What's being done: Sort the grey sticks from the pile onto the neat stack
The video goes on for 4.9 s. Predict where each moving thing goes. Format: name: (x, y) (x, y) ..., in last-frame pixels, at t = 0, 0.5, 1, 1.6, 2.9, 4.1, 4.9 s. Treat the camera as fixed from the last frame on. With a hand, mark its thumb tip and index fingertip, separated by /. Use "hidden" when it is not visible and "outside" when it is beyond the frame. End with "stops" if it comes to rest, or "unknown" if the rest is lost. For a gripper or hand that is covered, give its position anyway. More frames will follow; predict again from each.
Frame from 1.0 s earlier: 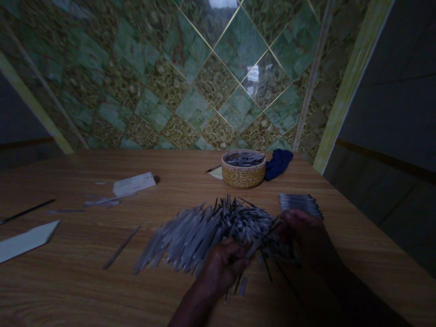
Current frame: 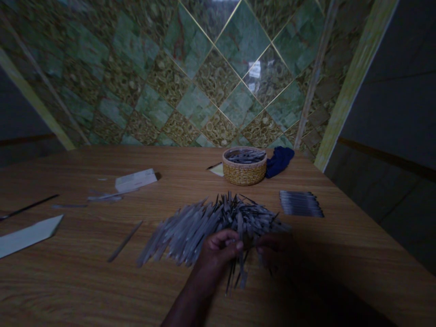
grey wrapped stick: (240, 242) (242, 244) (244, 247) (251, 253) (241, 241) (237, 246) (233, 245)
left hand: (243, 246)/(240, 247) (242, 247)/(247, 250) (244, 249)/(249, 251) (252, 259)/(256, 260) (243, 242)/(245, 239) (237, 235)/(227, 213) (222, 223)/(220, 220)
right hand: (260, 250)/(258, 256) (258, 252)/(256, 255) (257, 251)/(255, 255) (257, 251)/(255, 252) (250, 268)/(251, 266) (248, 271)/(247, 268) (249, 271)/(246, 270)

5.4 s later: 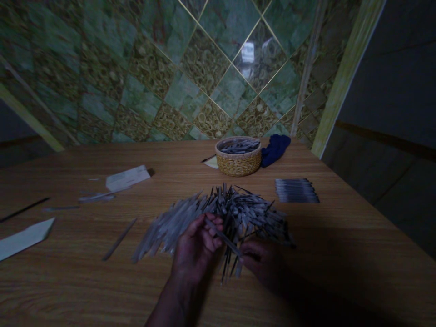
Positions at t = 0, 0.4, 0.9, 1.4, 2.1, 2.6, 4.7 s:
grey wrapped stick: (224, 238) (227, 238) (228, 240) (225, 237) (227, 241) (225, 238) (220, 221)
left hand: (208, 218)/(211, 218) (209, 217)/(213, 221) (206, 219)/(209, 223) (203, 220)/(206, 223) (207, 220)/(210, 225) (206, 217)/(212, 218) (225, 226)/(225, 222)

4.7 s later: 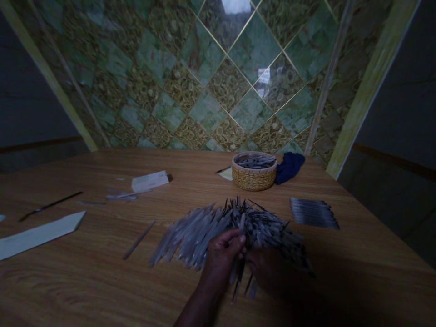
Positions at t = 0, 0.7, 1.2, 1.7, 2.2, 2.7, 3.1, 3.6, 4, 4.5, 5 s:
grey wrapped stick: (241, 233) (265, 241) (265, 243) (265, 245) (265, 246) (264, 247) (266, 248) (265, 248) stops
left hand: (246, 238)/(245, 234) (264, 257)/(265, 258) (265, 258)/(267, 259) (264, 258)/(266, 261) (262, 260)/(261, 270) (259, 259)/(261, 267) (260, 260)/(262, 269) (260, 259)/(262, 267) (259, 258)/(261, 265) (257, 256)/(260, 259) (259, 256)/(259, 253)

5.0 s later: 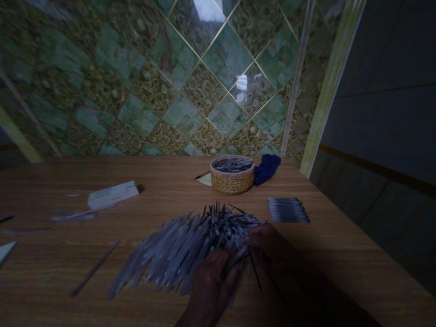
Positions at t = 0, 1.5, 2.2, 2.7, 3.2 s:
grey wrapped stick: (240, 253) (284, 205) hidden hidden hidden
left hand: (236, 265)/(237, 263) (227, 251)/(225, 262) (225, 254)/(222, 266) (218, 265)/(222, 275) (195, 257)/(200, 263)
right hand: (246, 239)/(252, 250) (292, 211)/(291, 213) (285, 219)/(283, 222) (257, 260)/(254, 265) (246, 284)/(244, 276)

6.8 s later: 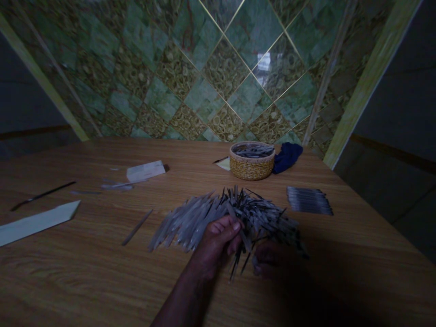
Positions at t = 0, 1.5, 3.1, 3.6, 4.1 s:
flat grey stick sleeve: (239, 227) (248, 236) (258, 247) (261, 251) (260, 255)
left hand: (241, 223)/(243, 229) (249, 230)/(248, 235) (266, 260)/(259, 268) (267, 267)/(273, 277) (265, 268)/(278, 278)

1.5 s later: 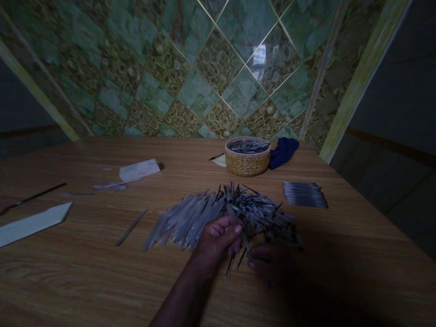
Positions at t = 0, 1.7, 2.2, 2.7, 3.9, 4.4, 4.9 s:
flat grey stick sleeve: (242, 233) (253, 243) (255, 247) (255, 250) (228, 230) (231, 231) (234, 231)
left hand: (243, 227)/(243, 232) (260, 256)/(254, 264) (261, 262)/(267, 272) (259, 264)/(273, 273) (232, 224)/(231, 231) unknown

